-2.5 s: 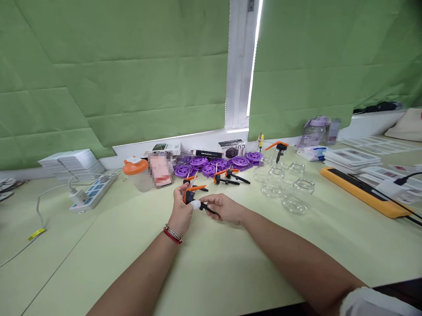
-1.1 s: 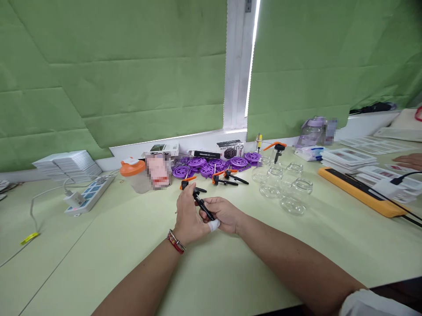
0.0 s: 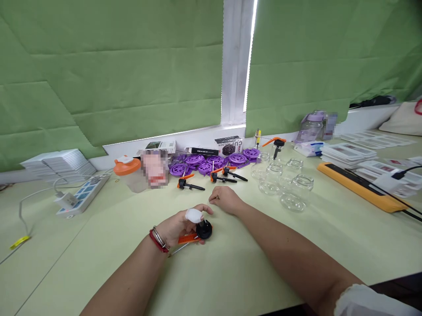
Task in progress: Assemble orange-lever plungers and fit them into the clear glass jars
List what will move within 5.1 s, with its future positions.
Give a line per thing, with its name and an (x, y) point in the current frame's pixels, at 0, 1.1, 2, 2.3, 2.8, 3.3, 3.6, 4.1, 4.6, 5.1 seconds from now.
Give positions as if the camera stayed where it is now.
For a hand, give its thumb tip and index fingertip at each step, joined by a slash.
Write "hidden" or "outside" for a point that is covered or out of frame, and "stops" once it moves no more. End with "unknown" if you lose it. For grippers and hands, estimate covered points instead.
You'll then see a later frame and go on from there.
left hand: (203, 219)/(213, 213) (201, 215)/(211, 214) (202, 216)/(205, 220) stops
right hand: (211, 202)/(208, 202) (207, 208)/(203, 205) (202, 227)/(199, 220) (203, 229)/(200, 220) (202, 231)/(200, 220) (205, 235)/(203, 219) (203, 232)/(205, 217) (204, 233)/(204, 218) (204, 233)/(202, 218) (202, 230)/(202, 220)

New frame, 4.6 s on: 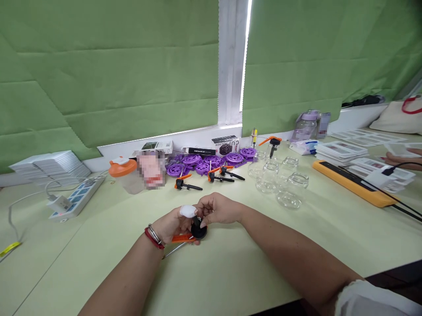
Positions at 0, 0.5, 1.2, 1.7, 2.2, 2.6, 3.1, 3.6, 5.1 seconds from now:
black plunger with orange lever: (197, 228) (197, 229) (197, 230) (197, 229) (187, 198) (193, 188) (194, 184) stops
left hand: (199, 212)/(204, 218) (197, 215)/(205, 220) (197, 215)/(205, 217) (195, 207)/(202, 221) (203, 219)/(184, 182) (193, 201)/(176, 178) (191, 195)/(186, 179) (190, 194)/(180, 177) (190, 233)/(184, 212)
right hand: (202, 233)/(200, 218) (200, 230)/(200, 220) (202, 227)/(199, 222) (200, 225)/(199, 220) (195, 198)/(193, 209) (207, 194)/(201, 191) (208, 189)/(201, 184) (201, 194)/(196, 180) (239, 222)/(238, 202)

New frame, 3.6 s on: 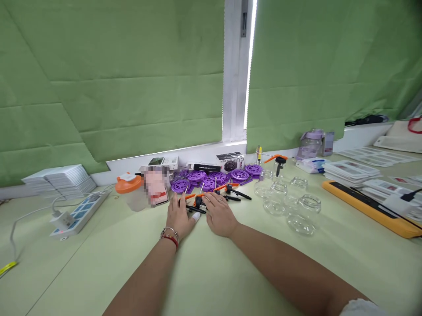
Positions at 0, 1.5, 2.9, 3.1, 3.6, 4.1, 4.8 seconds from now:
black plunger with orange lever: (190, 207) (186, 208) (172, 217) (175, 217) (183, 217) (204, 225) (206, 230)
clear glass jar: (276, 199) (276, 199) (268, 194) (246, 199) (238, 213) (230, 222) (227, 226)
left hand: (196, 213)/(185, 194) (195, 259)/(188, 233) (177, 218)/(171, 208) (181, 219)/(172, 211) (192, 222)/(180, 210) (213, 235)/(199, 217) (195, 214)/(205, 228)
right hand: (207, 214)/(202, 198) (248, 248)/(246, 224) (259, 203)/(275, 190) (245, 207)/(255, 188) (245, 202)/(246, 197) (239, 208)/(238, 204) (237, 222)/(236, 203)

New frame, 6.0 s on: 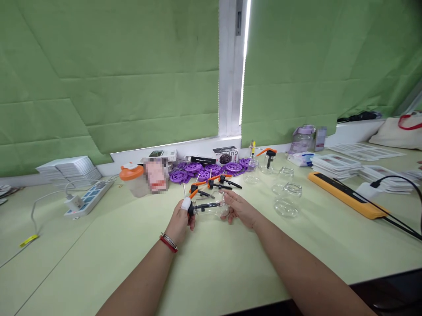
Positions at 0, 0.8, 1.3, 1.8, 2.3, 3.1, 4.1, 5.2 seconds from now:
right hand: (224, 195)/(219, 192) (224, 194)/(218, 199) (223, 198)/(219, 194) (223, 200)/(218, 195) (223, 204)/(219, 192) (223, 200)/(218, 191) (222, 200)/(218, 194) (222, 205)/(219, 192)

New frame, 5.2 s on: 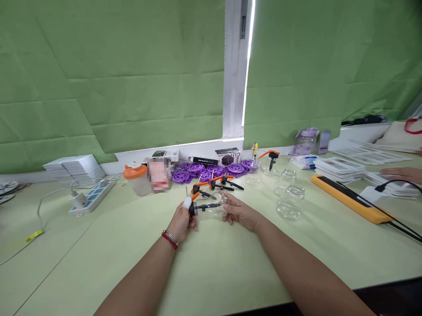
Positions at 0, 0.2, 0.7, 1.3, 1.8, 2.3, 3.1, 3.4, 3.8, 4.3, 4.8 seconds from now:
black plunger with orange lever: (196, 208) (196, 208) (196, 208) (197, 209) (197, 208) (197, 208) (197, 209) (198, 209) (198, 210) (190, 199) (129, 198)
clear glass jar: (212, 207) (211, 207) (211, 207) (213, 208) (213, 208) (213, 208) (213, 208) (213, 210) (214, 209) (204, 210) (139, 214)
left hand: (192, 197)/(195, 208) (191, 197)/(194, 209) (191, 197)/(195, 209) (192, 197)/(196, 208) (193, 198)/(195, 208) (192, 197)/(196, 208) (194, 197)/(195, 208) (196, 199)/(196, 208) (196, 198)/(196, 208) (199, 205)/(195, 195) (145, 205)/(129, 200)
right hand: (224, 205)/(221, 192) (223, 202)/(219, 193) (223, 201)/(219, 194) (224, 200)/(219, 193) (224, 201)/(218, 195) (224, 201)/(218, 195) (223, 200)/(218, 199) (223, 197)/(219, 202) (225, 196)/(220, 203) (216, 207)/(209, 207) (251, 185)/(252, 179)

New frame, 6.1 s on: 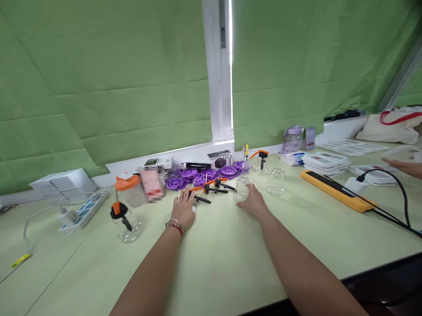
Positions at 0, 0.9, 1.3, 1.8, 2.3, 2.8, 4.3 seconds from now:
black plunger with orange lever: (196, 197) (190, 211) (192, 211) (194, 212) (198, 214) stops
clear glass jar: (242, 190) (230, 194) (229, 198) (219, 209) (218, 211) (216, 210) (213, 213)
left hand: (191, 209)/(194, 192) (189, 219)/(189, 207) unknown
right hand: (237, 203)/(246, 186) (232, 207)/(233, 187) (231, 210)/(229, 190) (227, 219)/(219, 196) (225, 221)/(217, 197) (223, 222)/(215, 197) (218, 207)/(215, 199)

